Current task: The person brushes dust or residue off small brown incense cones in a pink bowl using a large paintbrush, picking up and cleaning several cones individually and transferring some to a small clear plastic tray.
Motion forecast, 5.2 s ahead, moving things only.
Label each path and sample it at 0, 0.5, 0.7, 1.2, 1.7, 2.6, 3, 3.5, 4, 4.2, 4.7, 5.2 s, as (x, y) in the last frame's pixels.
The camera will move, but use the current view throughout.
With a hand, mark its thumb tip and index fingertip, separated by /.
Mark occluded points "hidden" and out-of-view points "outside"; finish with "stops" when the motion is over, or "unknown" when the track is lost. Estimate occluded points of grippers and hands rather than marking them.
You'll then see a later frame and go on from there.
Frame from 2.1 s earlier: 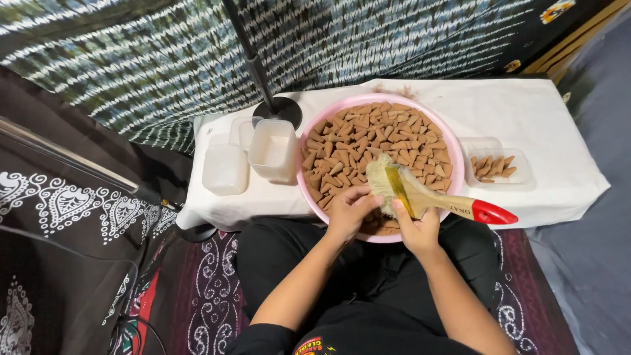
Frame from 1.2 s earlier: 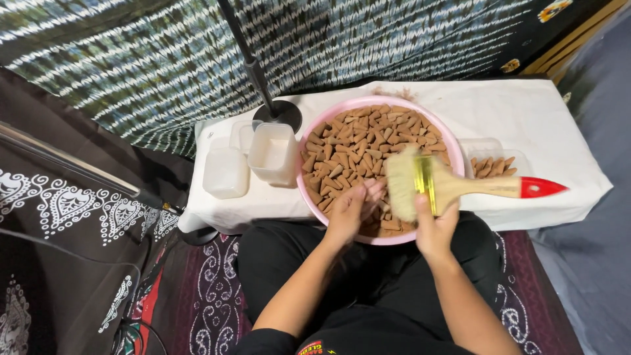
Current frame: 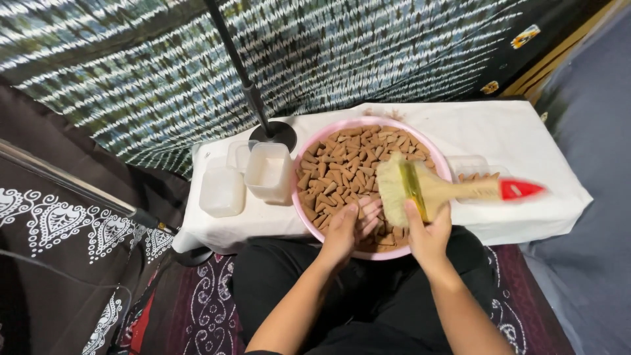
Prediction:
large wooden paintbrush with red tip: (442, 190) (467, 198) (417, 193) (411, 187) (435, 204) (431, 210) (431, 210) (431, 210) (431, 210) (431, 210) (419, 211) (415, 214)
small brown incense cone: (360, 211) (361, 211) (366, 236) (378, 299) (378, 299) (378, 299) (385, 307) (387, 304) (389, 300) (396, 266) (363, 228) (361, 229)
left hand: (356, 204)/(370, 197) (356, 203)/(371, 194) (361, 210)/(368, 203) (361, 205)/(367, 197) (374, 218)/(367, 199) (373, 261)/(377, 254) (374, 308)/(376, 306) (374, 321)/(373, 313) (386, 306)/(389, 296) (394, 276)/(393, 264) (359, 221)/(360, 218) (356, 225)/(358, 210)
right hand: (408, 202)/(428, 187) (426, 200)/(448, 187) (392, 210)/(406, 199) (383, 204)/(396, 198) (395, 214)/(404, 209) (430, 242)/(432, 241) (398, 307)/(392, 307) (384, 317)/(391, 315) (392, 303)/(390, 298) (403, 276)/(404, 261) (395, 249)/(418, 215) (391, 247)/(405, 235)

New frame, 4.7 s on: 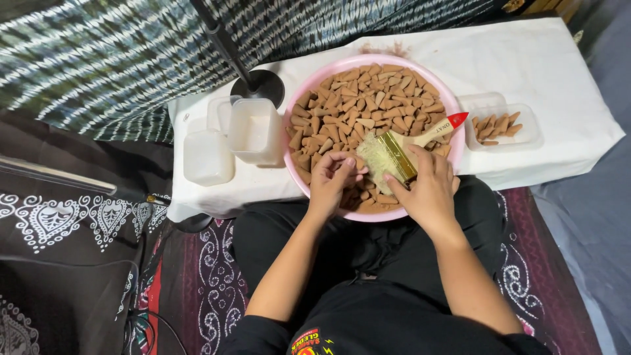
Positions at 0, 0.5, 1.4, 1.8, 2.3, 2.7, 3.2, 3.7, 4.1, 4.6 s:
large wooden paintbrush with red tip: (413, 145) (409, 148) (414, 165) (460, 153) (420, 170) (458, 168) (427, 179) (433, 149) (424, 156) (464, 171)
small brown incense cone: (355, 164) (353, 165) (358, 171) stops
left hand: (351, 157)/(352, 155) (348, 162)/(350, 146) (365, 180)/(359, 162) (364, 177)/(357, 160) (363, 181)/(358, 161) (359, 183)/(357, 161) (362, 178)/(360, 159) (365, 181)/(362, 164) (362, 174)/(357, 158) (358, 177)/(360, 159)
right hand: (388, 182)/(411, 147) (384, 181)/(399, 169) (388, 181)/(405, 177) (421, 163)/(454, 145) (402, 179)/(433, 163) (416, 177)/(444, 159) (391, 187)/(402, 171) (400, 176)/(418, 156) (383, 182)/(407, 164) (418, 181)/(453, 162)

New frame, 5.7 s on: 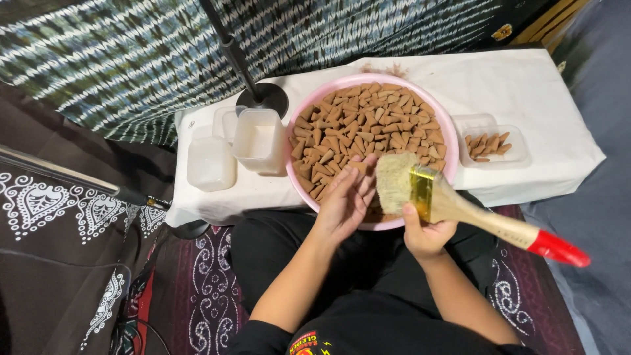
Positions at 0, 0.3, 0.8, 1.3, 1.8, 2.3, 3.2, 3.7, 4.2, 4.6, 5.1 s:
large wooden paintbrush with red tip: (456, 206) (455, 212) (423, 191) (383, 210) (383, 210) (383, 210) (392, 189) (383, 189) (401, 184) (469, 179) (462, 180)
small brown incense cone: (359, 167) (360, 169) (348, 170) (431, 176) (501, 141) hidden hidden hidden hidden hidden hidden
left hand: (358, 170)/(364, 156) (356, 171)/(364, 163) (342, 170)/(348, 162) (438, 188)/(439, 171) (488, 146)/(488, 148) (482, 146)/(479, 150) (339, 157)/(338, 149) (348, 165)/(335, 146) (331, 159)/(326, 142) (373, 133)/(359, 144) (380, 134)/(380, 120)
right hand: (407, 203)/(440, 192) (406, 198)/(433, 177) (415, 193)/(425, 163) (431, 183)/(432, 169) (510, 149)/(508, 143) (494, 159)/(491, 152) (401, 200)/(395, 160) (387, 206)/(385, 163) (407, 192)/(405, 154) (445, 178)/(445, 170) (442, 183)/(436, 180)

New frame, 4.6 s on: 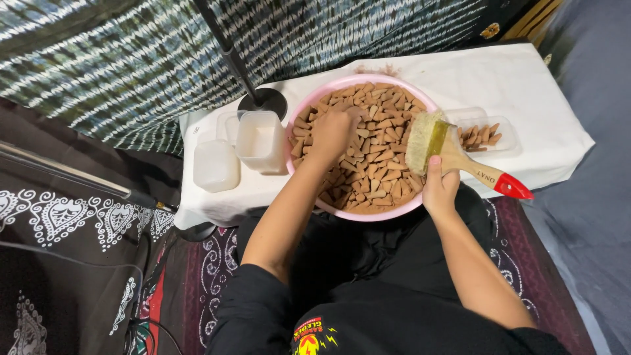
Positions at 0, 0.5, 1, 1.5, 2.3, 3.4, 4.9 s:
large wooden paintbrush with red tip: (456, 156) (452, 160) (408, 204) (427, 160) (422, 174) (445, 187) (422, 163)
small brown incense cone: hidden (363, 117) (360, 146) (358, 177) (354, 175) (359, 185) hidden
left hand: (365, 118)/(352, 130) (371, 119)/(370, 106) (351, 183)/(351, 172) (357, 182)/(356, 167) (351, 178)/(352, 166) (365, 193)/(356, 179) (358, 177)/(368, 178)
right hand: (434, 156)/(434, 150) (433, 164)/(428, 162) (366, 199)/(378, 184) (392, 172)/(411, 157) (394, 183)/(404, 165) (409, 185)/(424, 171) (389, 173)/(418, 152)

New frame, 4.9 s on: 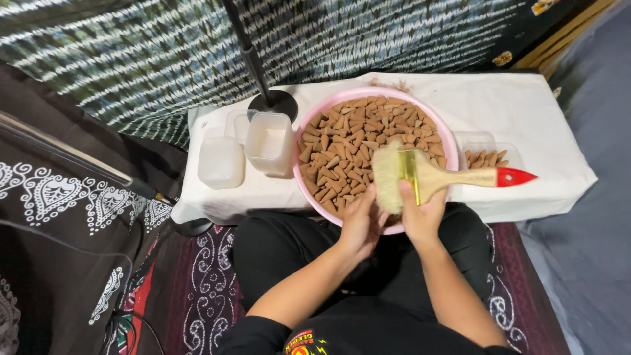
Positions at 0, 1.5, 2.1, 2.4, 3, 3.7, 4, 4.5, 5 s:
large wooden paintbrush with red tip: (438, 177) (440, 183) (407, 186) (423, 184) (439, 171) (424, 182) (422, 185) (429, 190) (446, 193)
left hand: (374, 185)/(382, 188) (378, 196)/(381, 172) (377, 189)/(374, 175) (377, 191)/(370, 162) (370, 189)/(359, 157) (384, 197)/(370, 165) (369, 178)/(371, 165) (384, 192)/(387, 166) (390, 193)/(384, 179)
right hand: (404, 185)/(435, 166) (407, 189)/(422, 179) (378, 195)/(396, 204) (384, 188)/(406, 185) (402, 183)/(422, 174) (389, 195)/(409, 170) (384, 196)/(403, 176) (391, 197)/(407, 183) (401, 192)/(432, 176)

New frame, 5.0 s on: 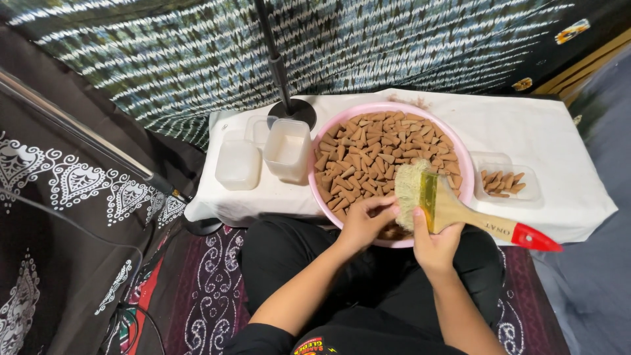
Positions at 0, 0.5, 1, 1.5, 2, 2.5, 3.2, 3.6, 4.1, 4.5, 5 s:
large wooden paintbrush with red tip: (458, 211) (458, 188) (471, 182) (448, 204) (429, 206) (440, 199) (437, 202) (462, 200) (477, 201) (431, 184) (492, 201)
small brown incense cone: (396, 203) (399, 207) (402, 206) hidden hidden hidden (377, 204) (372, 202) (376, 207) (368, 199) (365, 186)
left hand: (403, 207)/(397, 193) (403, 214)/(404, 197) (400, 213)/(401, 199) (386, 195)/(387, 182) (379, 200)/(382, 189) (381, 200)/(385, 189) (385, 204)/(382, 189) (375, 207)/(381, 185) (378, 210)/(389, 199) (373, 205)/(381, 197) (361, 183)/(370, 178)
right hand: (413, 207)/(445, 193) (420, 199)/(449, 185) (430, 192)/(465, 178) (404, 207)/(435, 189) (395, 214)/(405, 206) (408, 212)/(430, 195) (407, 209)/(432, 194) (425, 208)/(444, 195) (436, 203)/(467, 189) (407, 204)/(423, 190) (444, 194)/(483, 185)

